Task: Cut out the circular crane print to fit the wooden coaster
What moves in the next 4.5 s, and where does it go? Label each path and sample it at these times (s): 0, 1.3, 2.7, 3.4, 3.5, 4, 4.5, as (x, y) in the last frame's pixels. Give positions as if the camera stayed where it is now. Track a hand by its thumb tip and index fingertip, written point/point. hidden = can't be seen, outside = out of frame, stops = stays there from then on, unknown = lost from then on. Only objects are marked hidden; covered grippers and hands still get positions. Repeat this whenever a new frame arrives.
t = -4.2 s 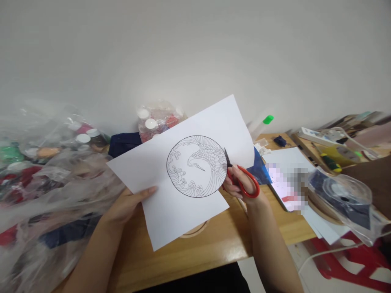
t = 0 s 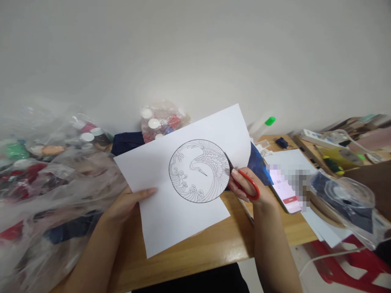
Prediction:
white paper sheet with circular crane print: (190, 173) (191, 176) (191, 178) (193, 184) stops
left hand: (161, 188)/(156, 177) (159, 189)/(157, 177) (158, 189)/(157, 178) (158, 194)/(154, 186) (158, 193)/(154, 185) (159, 193)/(157, 178) (157, 193)/(155, 181)
right hand: (230, 169)/(239, 192) (230, 171)/(241, 193) (232, 174)/(242, 195) stops

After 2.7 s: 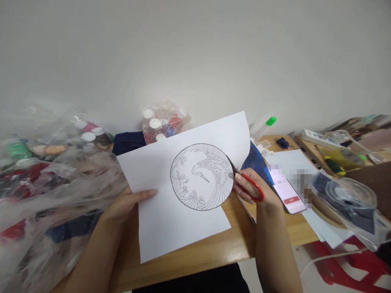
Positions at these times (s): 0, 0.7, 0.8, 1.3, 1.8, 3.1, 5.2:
white paper sheet with circular crane print: (192, 177) (194, 183) (193, 182) (193, 182) (193, 182) (193, 185) (187, 147)
red-handled scissors: (244, 181) (246, 184) (245, 183) (245, 183) (245, 182) (245, 183) (231, 182)
left hand: (159, 188)/(157, 178) (158, 194)/(154, 186) (158, 193)/(154, 185) (159, 192)/(157, 178) (158, 193)/(155, 181) (159, 194)/(155, 186) (175, 221)/(179, 201)
right hand: (233, 174)/(243, 195) (235, 177)/(244, 198) (234, 176)/(243, 197) (234, 176)/(245, 197) (234, 177)/(244, 196) (233, 177)/(244, 198) (226, 171)/(220, 195)

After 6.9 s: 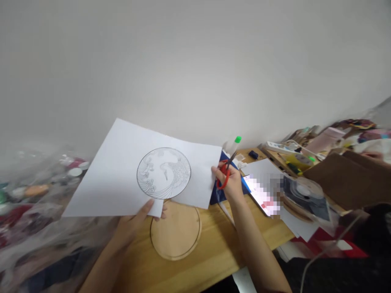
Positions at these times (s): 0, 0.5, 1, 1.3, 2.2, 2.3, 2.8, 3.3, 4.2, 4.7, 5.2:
white paper sheet with circular crane print: (158, 168) (157, 171) (164, 176) (165, 176) (165, 175) (165, 175) (165, 176) (166, 177) stops
red-handled scissors: (225, 171) (208, 194) (203, 196) (205, 193) (204, 193) (204, 192) (203, 192) (205, 192) stops
left hand: (157, 199)/(159, 211) (156, 197)/(159, 205) (161, 203)/(164, 210) (162, 205)/(166, 212) (165, 208)/(168, 218) (164, 208)/(168, 221) (163, 209)/(166, 220) (165, 211)/(167, 224) (165, 210)/(166, 225) (163, 211)/(165, 227) (163, 211)/(164, 228)
right hand: (211, 168)/(215, 169) (197, 188)/(198, 203) (194, 186)/(189, 204) (196, 184)/(193, 203) (197, 182)/(201, 202) (197, 182)/(202, 202) (196, 182)/(201, 202) (196, 183)/(203, 203) (196, 184)/(205, 204) stops

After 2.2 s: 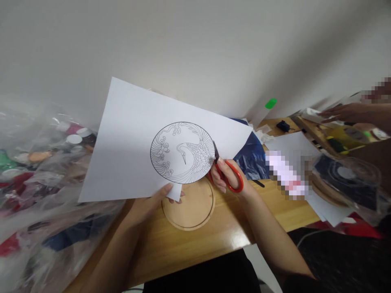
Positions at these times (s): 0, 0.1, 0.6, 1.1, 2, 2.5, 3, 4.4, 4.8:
white paper sheet with circular crane print: (175, 146) (175, 146) (175, 147) (177, 150) (177, 150) (178, 151) (178, 151) (179, 152) (181, 154)
left hand: (176, 184)/(180, 195) (176, 185)/(180, 197) (174, 185)/(178, 197) (176, 187)/(179, 201) (176, 187)/(178, 202) (174, 188)/(177, 204) (174, 187)/(176, 205) (172, 186)/(175, 200) (173, 188)/(174, 206)
right hand: (217, 158)/(220, 181) (217, 158)/(221, 181) (216, 158)/(220, 180) (216, 159)/(222, 182) (216, 160)/(225, 184) stops

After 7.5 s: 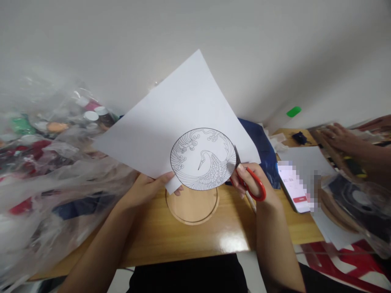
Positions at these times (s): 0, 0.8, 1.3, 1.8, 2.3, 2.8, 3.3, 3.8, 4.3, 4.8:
white paper sheet with circular crane print: (199, 148) (198, 149) (201, 151) (201, 152) (200, 152) (200, 155) (200, 155) (201, 158) stops
left hand: (176, 173)/(178, 190) (173, 173)/(177, 185) (177, 175)/(179, 194) (175, 175)/(177, 189) (172, 172)/(174, 182) (174, 173)/(173, 188) (172, 173)/(173, 187) (175, 176)/(173, 191) (173, 175)/(172, 189) (174, 175)/(173, 187)
right hand: (235, 165)/(239, 189) (233, 167)/(241, 189) (236, 166)/(243, 190) (236, 167)/(245, 191) (235, 168)/(246, 190) (237, 171)/(246, 191) stops

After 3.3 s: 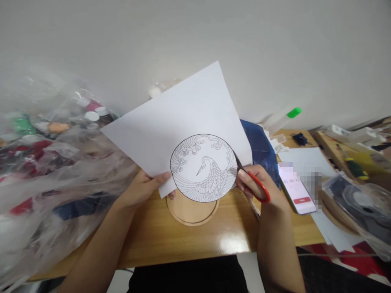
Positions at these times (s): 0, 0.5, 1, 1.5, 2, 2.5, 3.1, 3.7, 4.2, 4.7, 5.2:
white paper sheet with circular crane print: (200, 155) (202, 158) (202, 160) (202, 160) (201, 160) (203, 162) (201, 161) (191, 155) (186, 154) (189, 160) (189, 160)
red-handled scissors: (252, 180) (252, 180) (252, 181) (252, 181) (251, 180) (251, 181) (250, 181) (236, 182) (231, 182) (237, 184) (237, 184)
left hand: (172, 174)/(173, 188) (175, 177)/(174, 191) (173, 176)/(172, 190) (174, 176)/(173, 188) (172, 176)/(172, 189) (174, 178)/(174, 190) (170, 176)/(169, 176) (184, 193)/(186, 184) (177, 178)/(181, 165) (181, 182)/(184, 165) (181, 182)/(184, 165)
right hand: (238, 173)/(246, 193) (237, 174)/(246, 194) (236, 174)/(243, 195) (237, 173)/(245, 193) (236, 174)/(245, 194) (237, 174)/(246, 195) (235, 175)/(247, 195) (223, 175)/(231, 197) (218, 174)/(224, 195) (223, 176)/(230, 198) (223, 175)/(234, 200)

